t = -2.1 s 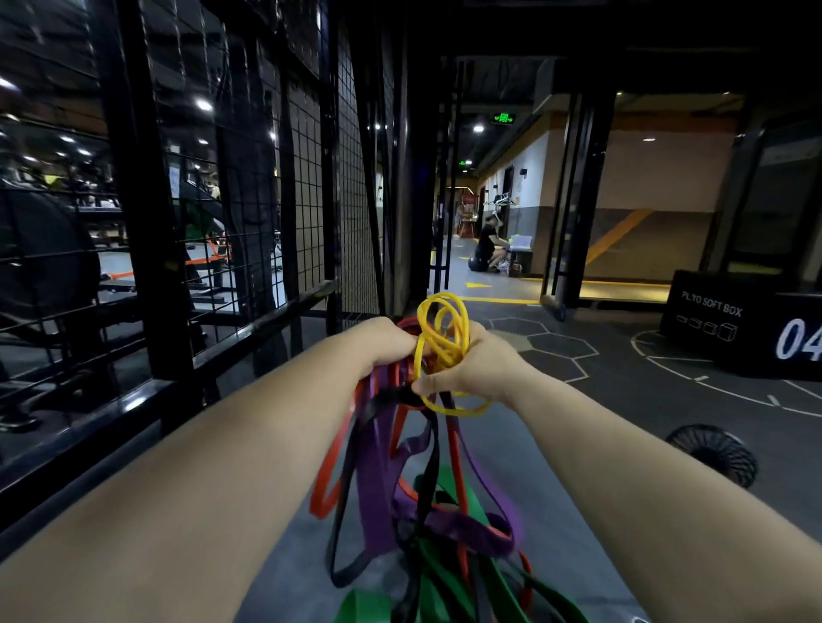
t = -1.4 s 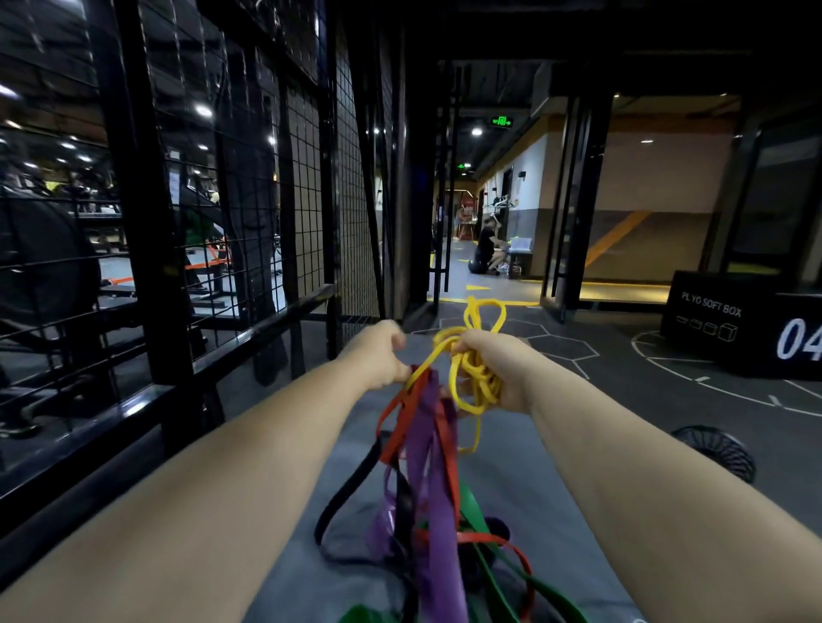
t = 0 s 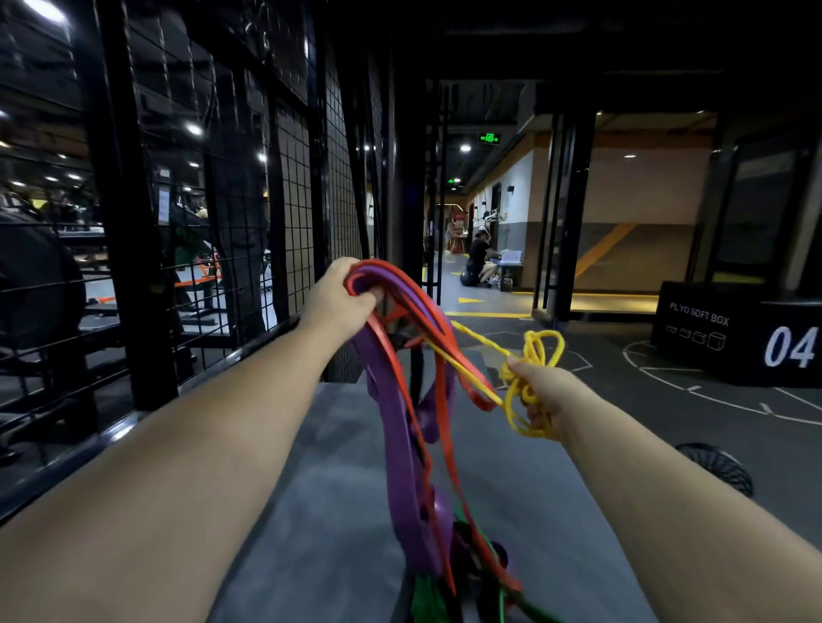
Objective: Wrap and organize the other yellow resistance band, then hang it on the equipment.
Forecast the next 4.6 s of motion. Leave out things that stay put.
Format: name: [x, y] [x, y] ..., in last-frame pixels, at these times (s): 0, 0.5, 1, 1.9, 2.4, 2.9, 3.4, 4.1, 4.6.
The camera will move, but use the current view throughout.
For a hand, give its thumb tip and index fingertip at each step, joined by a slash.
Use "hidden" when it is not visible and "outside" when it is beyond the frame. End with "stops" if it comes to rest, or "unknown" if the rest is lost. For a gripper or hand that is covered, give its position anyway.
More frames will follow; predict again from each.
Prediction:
yellow resistance band: [529, 372] [497, 409] [471, 412] [479, 427] [482, 393] [507, 396] [498, 432] [510, 584] outside
tangled bunch of purple, red and black bands: [414, 411] [412, 459] [414, 470] [407, 492] [407, 518] [383, 536] [391, 597] stops
left hand: [380, 289]/[372, 269] [426, 339]/[417, 343] [420, 339]/[411, 352] [407, 380]/[426, 331] [437, 446]/[441, 357] [379, 425]/[366, 405] [475, 390]/[489, 431] [490, 576]/[471, 587] outside
right hand: [505, 360]/[512, 384] [465, 395]/[474, 407] [426, 425]/[436, 424] [432, 428]/[457, 436] [440, 370]/[453, 390] [471, 356]/[474, 374] [474, 368]/[471, 408] [490, 535]/[476, 569] outside

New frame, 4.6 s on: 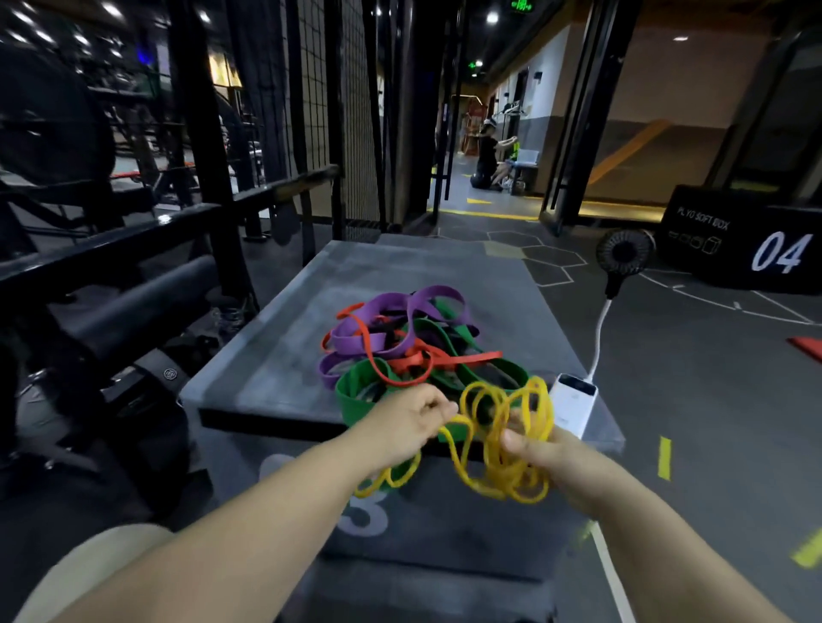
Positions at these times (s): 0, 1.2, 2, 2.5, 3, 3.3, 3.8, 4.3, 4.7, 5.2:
yellow resistance band: [503, 439] [435, 464] [465, 447] [485, 451] [497, 451] [508, 446] [473, 480] [452, 481] [453, 478] [438, 485]
left hand: [457, 404]/[447, 420] [428, 409]/[412, 410] [432, 462]/[440, 461] [467, 449]/[461, 425] [455, 523]/[458, 523] [441, 497]/[432, 497] [470, 471]/[482, 460] [445, 444]/[431, 417] [443, 420]/[428, 408] [440, 402]/[438, 427]
right hand: [493, 446]/[481, 424] [440, 413]/[471, 461] [499, 366]/[473, 343] [481, 372]/[453, 349] [532, 326]/[504, 306] [533, 346]/[543, 322] [459, 401]/[446, 379] [441, 415]/[434, 432] [442, 402]/[440, 450] [442, 403]/[449, 444]

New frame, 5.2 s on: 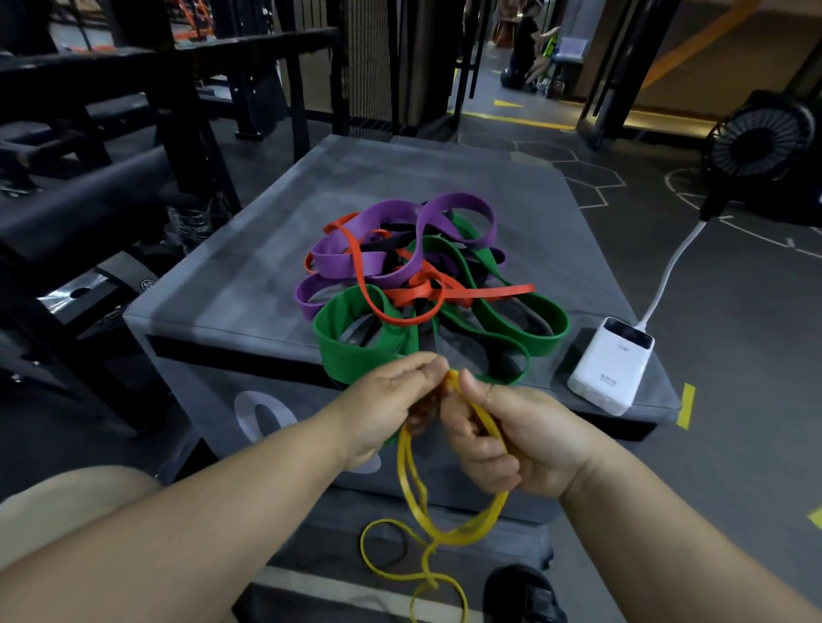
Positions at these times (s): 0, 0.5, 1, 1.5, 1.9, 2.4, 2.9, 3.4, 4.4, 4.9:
yellow resistance band: [443, 482] [482, 426] [544, 394] [559, 397] [498, 450] [479, 455] [457, 462] [472, 457] [496, 416] [560, 380]
left hand: [453, 358]/[448, 391] [452, 376]/[441, 415] [444, 483]/[437, 478] [470, 451]/[458, 451] [493, 450]/[490, 431] [470, 430]/[445, 407] [465, 383]/[431, 367] [466, 384]/[467, 369] [460, 388]/[471, 415] [457, 448]/[450, 456]
right hand: [458, 368]/[465, 428] [515, 318]/[508, 343] [627, 267]/[607, 255] [621, 280]/[616, 269] [478, 346]/[457, 361] [448, 373]/[442, 397] [460, 355]/[451, 420] [470, 352]/[482, 409] [516, 315]/[503, 350] [623, 270]/[600, 292]

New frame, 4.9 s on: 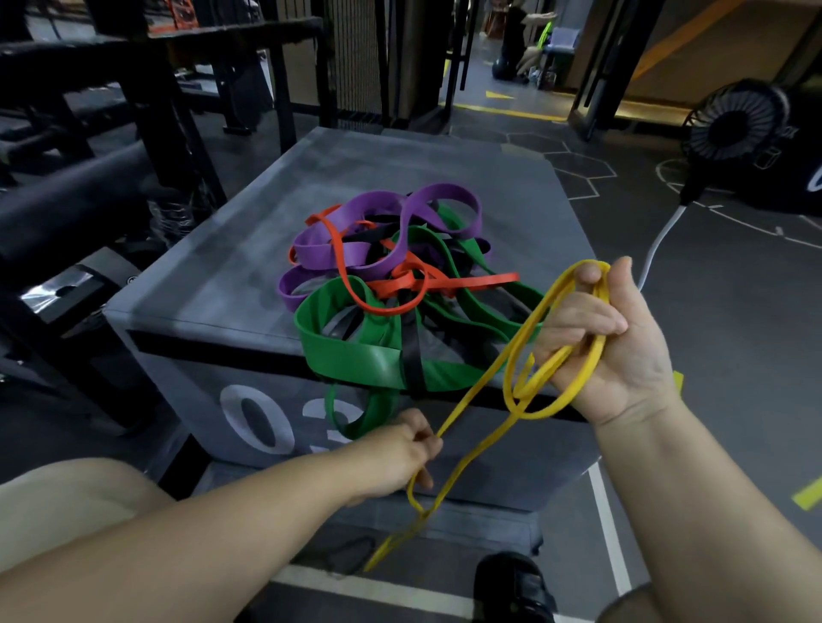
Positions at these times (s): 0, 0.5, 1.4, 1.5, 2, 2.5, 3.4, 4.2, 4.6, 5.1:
yellow resistance band: [539, 366] [553, 367] [474, 429] [467, 436] [468, 447] [439, 442] [444, 408] [510, 353] [548, 339] [538, 374]
left hand: [441, 436]/[434, 445] [432, 443]/[431, 445] [459, 413]/[441, 383] [457, 409]/[437, 371] [439, 410]/[442, 374] [429, 346]/[423, 338] [442, 353]/[429, 368] [429, 454]/[438, 457] [425, 451]/[417, 455] [464, 465]/[483, 449]
right hand: [600, 255]/[575, 276] [613, 259]/[618, 249] [440, 359]/[431, 365] [432, 370]/[427, 377] [451, 341]/[446, 371] [437, 350]/[433, 409] [481, 337]/[483, 371] [596, 259]/[583, 287] [649, 252]/[634, 271] [538, 291]/[537, 309]

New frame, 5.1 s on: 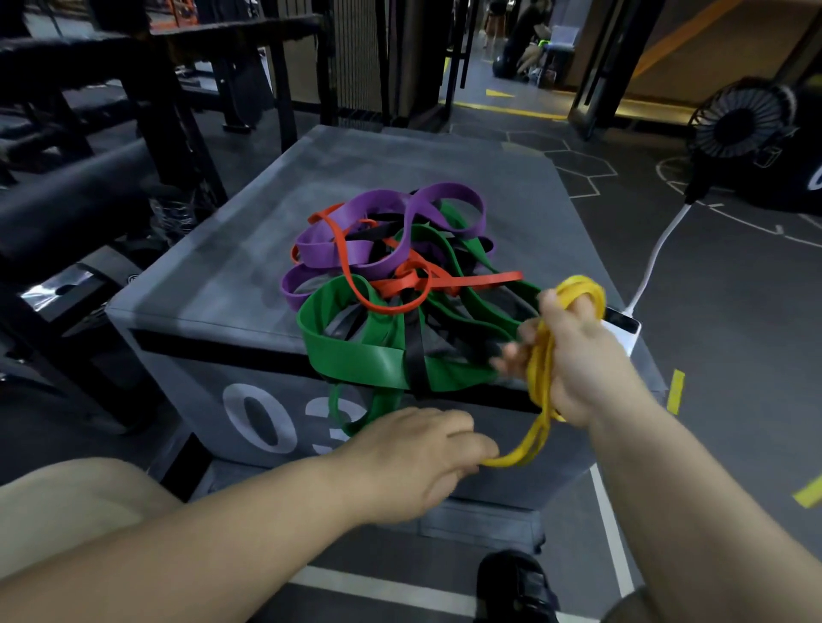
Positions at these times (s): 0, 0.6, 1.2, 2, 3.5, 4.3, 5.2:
yellow resistance band: [543, 372] [485, 410] [471, 437] [483, 419] [569, 362] [586, 336] [499, 398]
left hand: [470, 463]/[488, 448] [466, 418]/[442, 407] [456, 384]/[438, 382] [458, 388]/[462, 388] [401, 362]/[401, 358] [370, 309]/[359, 321] [468, 392]/[455, 351]
right hand: [543, 290]/[543, 307] [466, 338]/[478, 355] [444, 373]/[439, 409] [495, 312]/[497, 361] [621, 278]/[625, 310] [675, 280]/[680, 310] [485, 344]/[483, 369]

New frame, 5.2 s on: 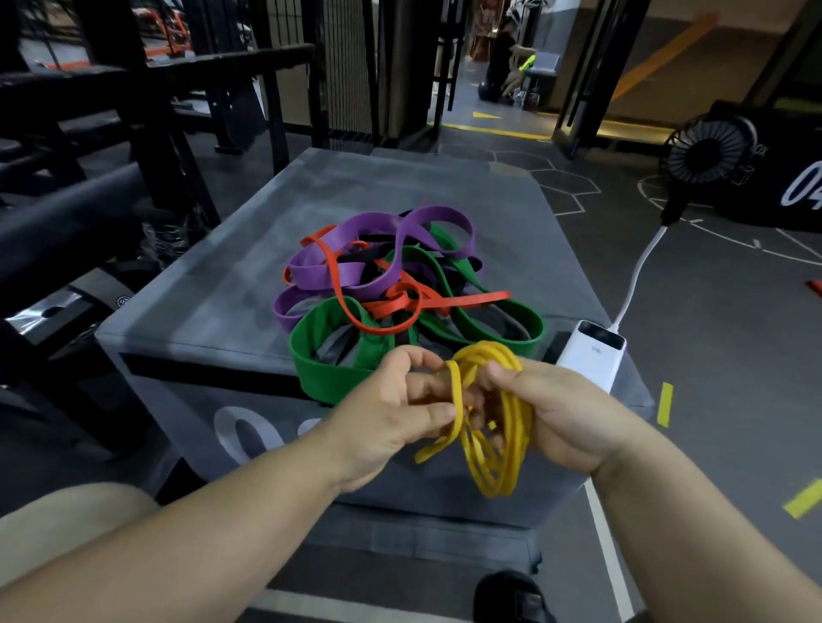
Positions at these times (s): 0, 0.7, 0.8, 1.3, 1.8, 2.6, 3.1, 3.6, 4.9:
yellow resistance band: [488, 417] [466, 450] [477, 460] [474, 430] [468, 388] [484, 406] [478, 396] [486, 405] [239, 415]
left hand: [458, 411]/[444, 371] [468, 459]/[456, 355] [468, 462]/[466, 380] [452, 440]/[453, 403] [424, 383]/[431, 377] [479, 469]/[466, 400] [458, 395]/[435, 339] [454, 394]/[439, 355] [217, 315]/[203, 340]
right hand: [474, 365]/[473, 389] [445, 400]/[471, 429] [460, 406]/[478, 425] [483, 358]/[494, 377] [516, 327]/[517, 354] [512, 313]/[510, 350] [487, 327]/[502, 362] [498, 333]/[520, 364] [249, 383]/[268, 367]

